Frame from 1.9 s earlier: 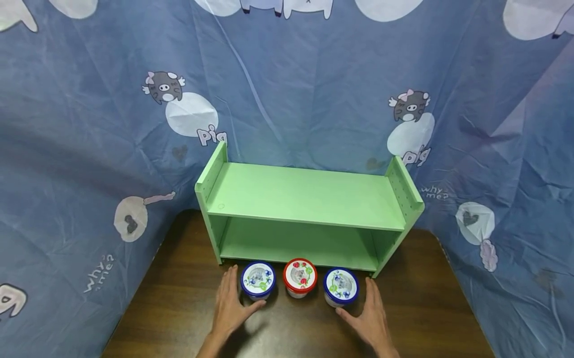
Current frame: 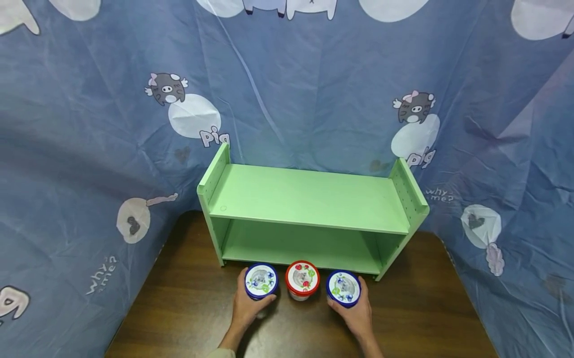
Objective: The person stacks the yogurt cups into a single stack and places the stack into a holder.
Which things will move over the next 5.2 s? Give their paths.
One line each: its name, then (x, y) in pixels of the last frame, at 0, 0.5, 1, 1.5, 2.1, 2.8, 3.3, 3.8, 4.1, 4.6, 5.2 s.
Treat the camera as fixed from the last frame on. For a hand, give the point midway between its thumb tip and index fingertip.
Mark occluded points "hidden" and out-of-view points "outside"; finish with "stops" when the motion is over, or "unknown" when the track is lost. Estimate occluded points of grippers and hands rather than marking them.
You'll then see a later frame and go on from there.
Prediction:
blue-lidded yogurt cup: (343, 289) (345, 287) (346, 279) (341, 271) (327, 262) (311, 263) (308, 266) stops
right hand: (340, 283) (341, 279) (342, 272) (337, 264) (325, 256) (310, 256) (306, 258) stops

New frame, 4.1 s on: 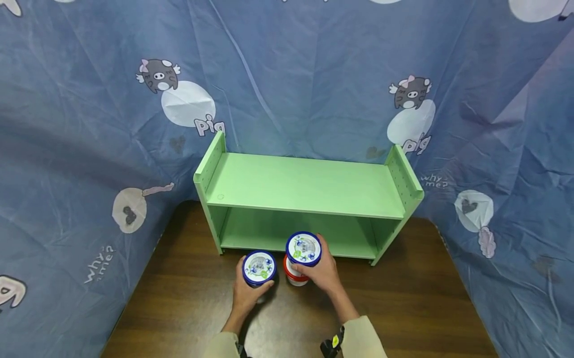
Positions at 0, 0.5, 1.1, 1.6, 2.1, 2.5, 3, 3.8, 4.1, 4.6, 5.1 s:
blue-lidded yogurt cup: (259, 271) (259, 271) (255, 268) (257, 261) (257, 252) (262, 245) (272, 238) (294, 236) (299, 237) (303, 237) (304, 237)
left hand: (258, 264) (258, 265) (254, 261) (256, 255) (256, 245) (261, 238) (270, 231) (291, 229) (295, 230) (299, 230) (302, 229)

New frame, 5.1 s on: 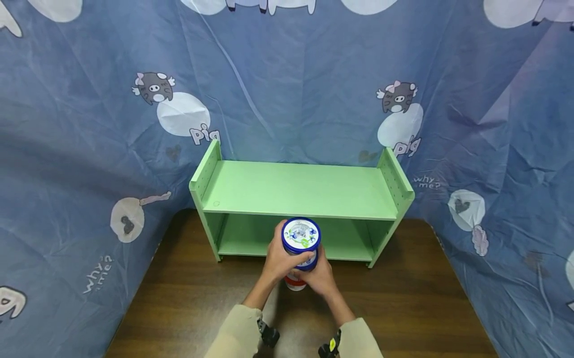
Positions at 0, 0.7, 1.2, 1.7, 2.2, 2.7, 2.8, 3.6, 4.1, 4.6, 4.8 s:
left hand: (297, 233) (295, 234) (292, 235) (289, 243) (287, 250) (287, 256) (286, 257) (286, 263) (287, 267) stops
right hand: (299, 251) (310, 249) (323, 242) (338, 236) (358, 230) (377, 224) (380, 223) (393, 214) (393, 206) stops

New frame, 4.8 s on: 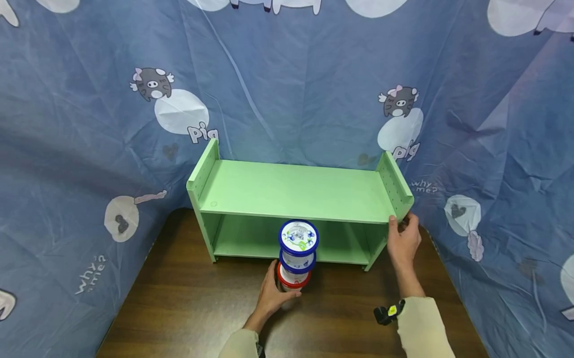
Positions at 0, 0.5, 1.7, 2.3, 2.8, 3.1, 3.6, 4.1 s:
blue-lidded yogurt cup: (299, 245) (298, 244) (299, 245) (296, 244) (294, 241) (294, 240) (295, 234) (299, 224)
blue-lidded yogurt cup: (297, 266) (297, 266) (296, 268) (294, 268) (293, 266) (292, 266) (292, 261) (296, 253)
left hand: (285, 270) (288, 269) (290, 269) (289, 268) (288, 268) (285, 268) (285, 263) (289, 257)

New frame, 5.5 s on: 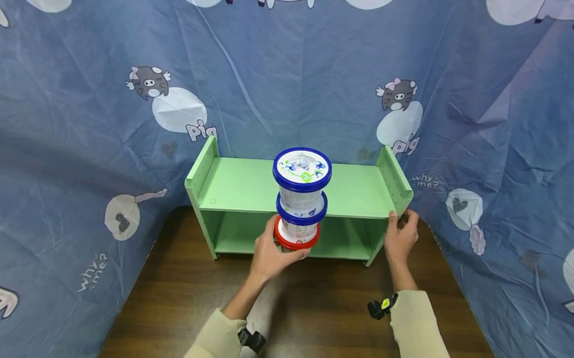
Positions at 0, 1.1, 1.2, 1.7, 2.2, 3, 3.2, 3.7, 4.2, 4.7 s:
blue-lidded yogurt cup: (302, 182) (317, 138) (317, 136) (313, 125) (317, 120) stops
blue-lidded yogurt cup: (300, 216) (314, 178) (314, 176) (311, 164) (313, 157) stops
red-lidded yogurt cup: (297, 242) (308, 207) (309, 205) (306, 193) (308, 185) stops
left hand: (293, 229) (304, 197) (305, 195) (304, 184) (306, 176) (307, 175) (307, 175) (300, 177) (295, 190) (281, 214)

